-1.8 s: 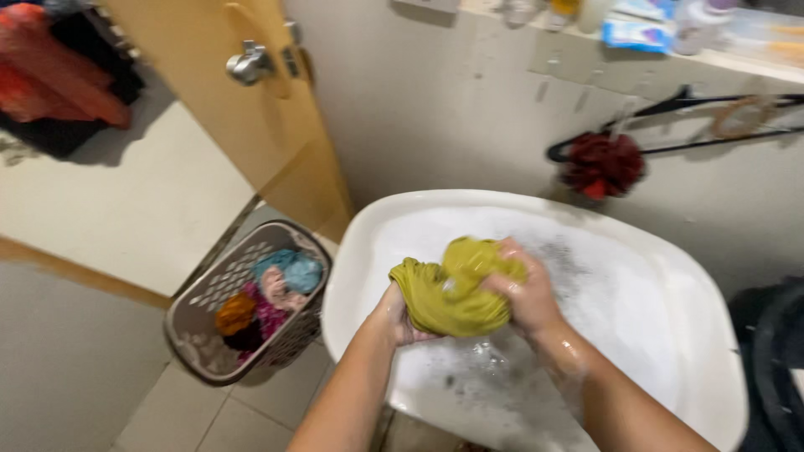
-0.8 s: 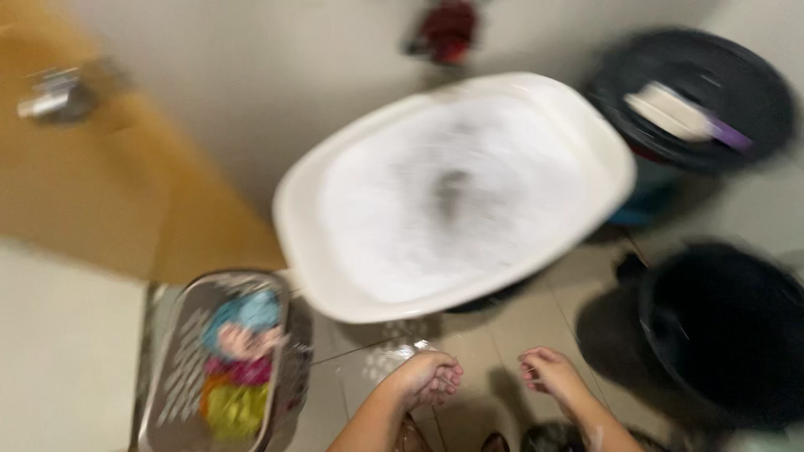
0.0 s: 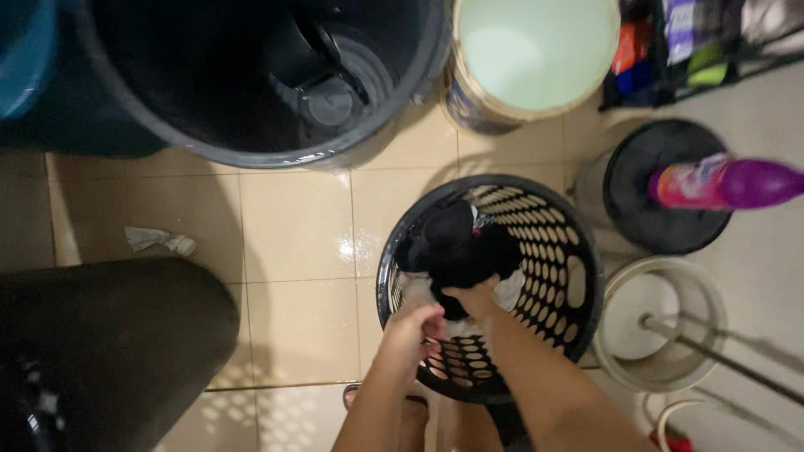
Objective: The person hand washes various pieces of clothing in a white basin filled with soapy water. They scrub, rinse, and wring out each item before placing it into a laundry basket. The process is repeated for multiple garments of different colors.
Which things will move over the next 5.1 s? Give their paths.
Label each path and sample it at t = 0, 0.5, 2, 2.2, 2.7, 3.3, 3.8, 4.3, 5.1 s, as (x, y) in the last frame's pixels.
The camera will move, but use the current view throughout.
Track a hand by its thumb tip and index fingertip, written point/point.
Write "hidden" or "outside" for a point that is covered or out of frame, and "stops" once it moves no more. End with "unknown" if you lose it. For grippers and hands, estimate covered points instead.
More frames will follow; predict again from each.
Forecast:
black shirt: (475, 261) (469, 311) outside outside outside outside outside hidden outside
left hand: (436, 309)/(440, 309) (387, 358)/(394, 362) unknown
right hand: (448, 292)/(491, 277) (490, 308)/(494, 315) unknown

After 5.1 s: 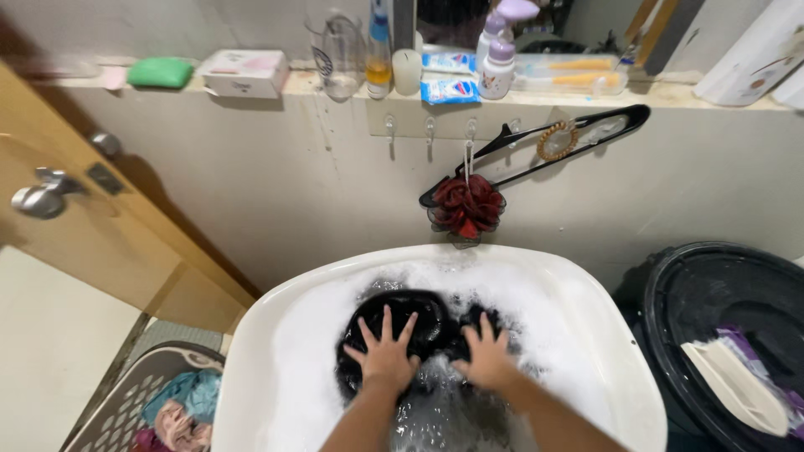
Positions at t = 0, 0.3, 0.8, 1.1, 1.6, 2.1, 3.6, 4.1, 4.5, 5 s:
black shirt: (415, 333) (429, 319) (424, 333) (420, 343) (465, 237) (428, 289) (442, 308) (444, 329) (439, 327) (454, 312)
left hand: (415, 359)/(414, 314) (411, 352)/(401, 315) (408, 353)/(397, 341) (409, 307)/(404, 303) (445, 110)/(452, 111) (420, 341)/(352, 283) (410, 268)/(429, 266) (468, 260)/(486, 275) (471, 265)/(484, 284) (390, 298)/(416, 275)
right hand: (458, 371)/(466, 344) (447, 380)/(457, 362) (445, 376)/(457, 367) (457, 356)/(470, 351) (418, 304)/(447, 282) (440, 207)/(427, 209) (493, 269)/(458, 278) (457, 406)/(460, 394) (441, 399)/(447, 387) (503, 277)/(493, 280)

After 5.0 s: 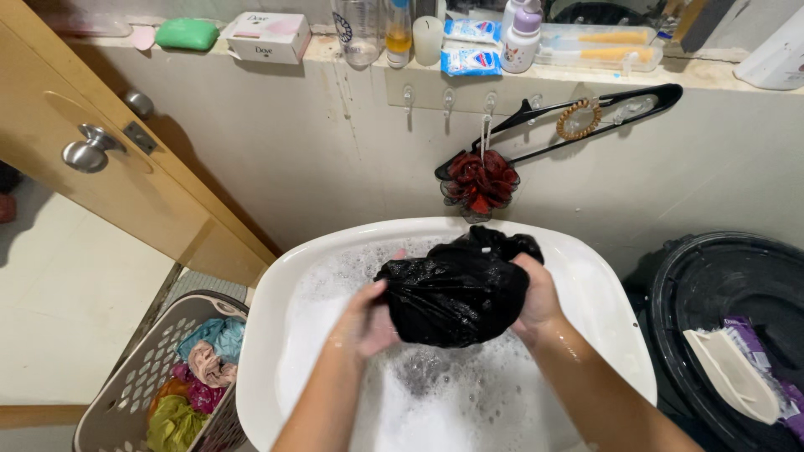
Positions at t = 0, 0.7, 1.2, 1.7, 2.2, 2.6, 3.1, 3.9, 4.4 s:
black shirt: (455, 291) (426, 298) (448, 339) (425, 341) (255, 300) (189, 394) stops
left hand: (391, 273)/(419, 253) (398, 237)/(440, 256) (464, 311)/(474, 313) (418, 286)/(423, 302) (189, 360)/(206, 369) (305, 436)/outside outside outside outside
right hand: (506, 259)/(497, 262) (415, 317)/(427, 305) (394, 421)/(390, 405) (378, 411)/(384, 401) (199, 307)/(217, 298) outside outside outside outside

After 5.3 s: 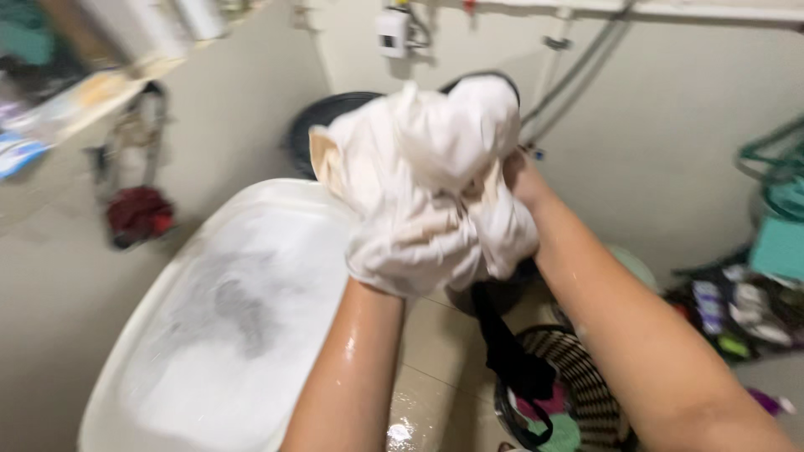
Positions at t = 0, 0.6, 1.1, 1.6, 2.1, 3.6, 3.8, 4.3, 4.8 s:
off-white garment: (427, 188) (183, 209) (274, 323) (292, 340) (301, 324) (283, 325) (267, 320) (283, 355) (282, 327)
black bra: (487, 79) outside (185, 292) (183, 359) (153, 310) stops
long black garment with straps: (515, 358) (303, 326) (329, 242) (226, 300) (253, 265) (222, 234) stops
left hand: (318, 52)/(348, 55) (23, 156)/(22, 177) (197, 297)/(187, 308) (219, 342)/(184, 375) (246, 351)/(222, 361) (203, 337)/(193, 359) (182, 330)/(181, 350) (285, 347)/(265, 342) (215, 306)/(212, 315)
right hand: (501, 127)/(467, 130) (268, 291)/(268, 268) (257, 190)/(255, 179) (227, 263)/(218, 249) (297, 213)/(303, 220) (256, 265)/(264, 267) (228, 254)/(238, 246) (301, 328)/(293, 325) (266, 300)/(247, 291)

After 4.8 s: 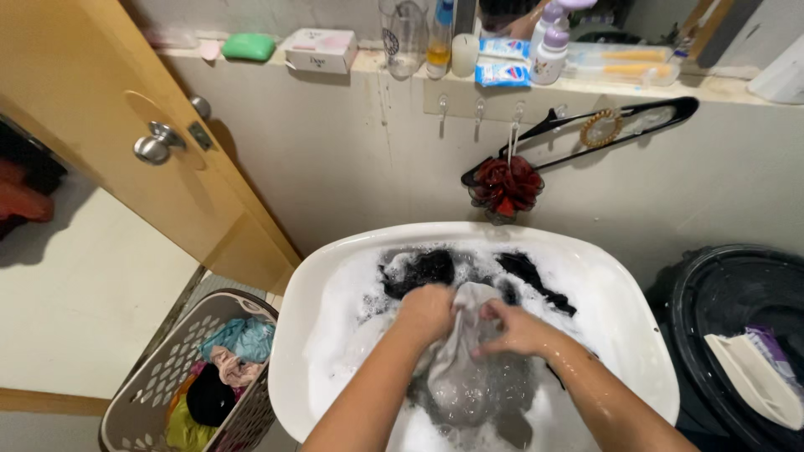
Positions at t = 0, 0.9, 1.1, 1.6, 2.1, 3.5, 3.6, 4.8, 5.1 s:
off-white garment: (465, 345) (465, 267) (473, 227) (472, 235) (427, 249) (458, 317) (447, 312) (194, 413) (194, 413)
black bra: (421, 271) (421, 271) (421, 271) (421, 271) (421, 271) (421, 271) (421, 271) (421, 271) (428, 338)
left hand: (456, 309)/(446, 307) (451, 304)/(400, 252) (463, 279)/(429, 257) (440, 221)/(451, 213) (367, 233)/(399, 216) (478, 267)/(490, 293) (461, 263)/(478, 289) (309, 372)/(317, 382) (336, 374)/(344, 384)
right hand: (484, 353)/(486, 317) (504, 202)/(486, 196) (527, 162)/(503, 145) (468, 266)/(466, 250) (469, 283)/(453, 268) (432, 368)/(429, 360) (425, 375)/(421, 367) (452, 355)/(458, 343) (433, 366)/(446, 324)

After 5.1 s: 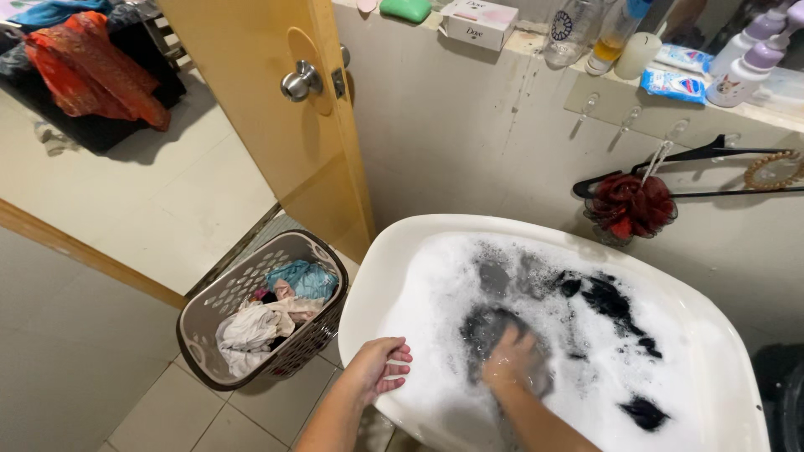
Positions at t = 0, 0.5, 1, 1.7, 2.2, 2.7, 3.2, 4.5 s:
black bra: (496, 336) (498, 358) (484, 287) (445, 245) (294, 293) stops
long black garment with straps: (609, 304) (609, 304) (609, 304) (609, 304) (609, 304) (543, 359) (591, 306) (523, 309)
left hand: (400, 339)/(405, 352) (395, 353)/(399, 362) (488, 270)/(490, 272) (386, 242)/(423, 249) (369, 294)/(376, 305) (467, 353)/(455, 329) (564, 329)/(555, 314) (491, 284)/(519, 290)
right hand: (484, 366)/(508, 330) (462, 358)/(478, 349) (499, 312)/(510, 273) (447, 253)/(448, 232) (466, 286)/(490, 262) (528, 346)/(528, 340) (706, 287)/(690, 280) (558, 275)/(541, 280)

